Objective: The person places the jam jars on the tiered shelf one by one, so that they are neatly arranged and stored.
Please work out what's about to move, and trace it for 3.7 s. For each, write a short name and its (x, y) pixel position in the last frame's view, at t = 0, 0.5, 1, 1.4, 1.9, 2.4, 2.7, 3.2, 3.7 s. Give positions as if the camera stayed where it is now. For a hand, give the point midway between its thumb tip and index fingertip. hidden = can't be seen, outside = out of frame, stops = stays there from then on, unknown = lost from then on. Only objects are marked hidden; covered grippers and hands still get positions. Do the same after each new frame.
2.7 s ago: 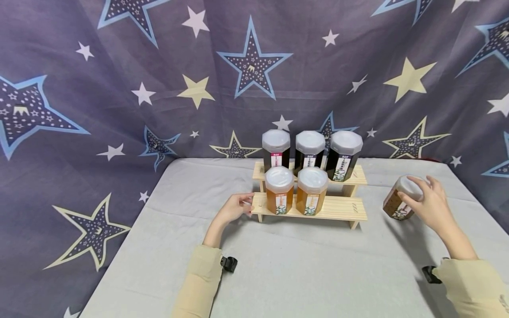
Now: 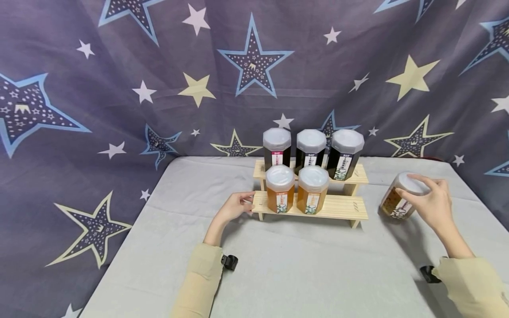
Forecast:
amber jam jar with white lid: (402, 197) (396, 196) (383, 196) (366, 194) (352, 193) (345, 193) (343, 193) (342, 193) hidden
right hand: (398, 183) (392, 183) (377, 185) (359, 184) (345, 183) (338, 183) (334, 183) (333, 184) unknown

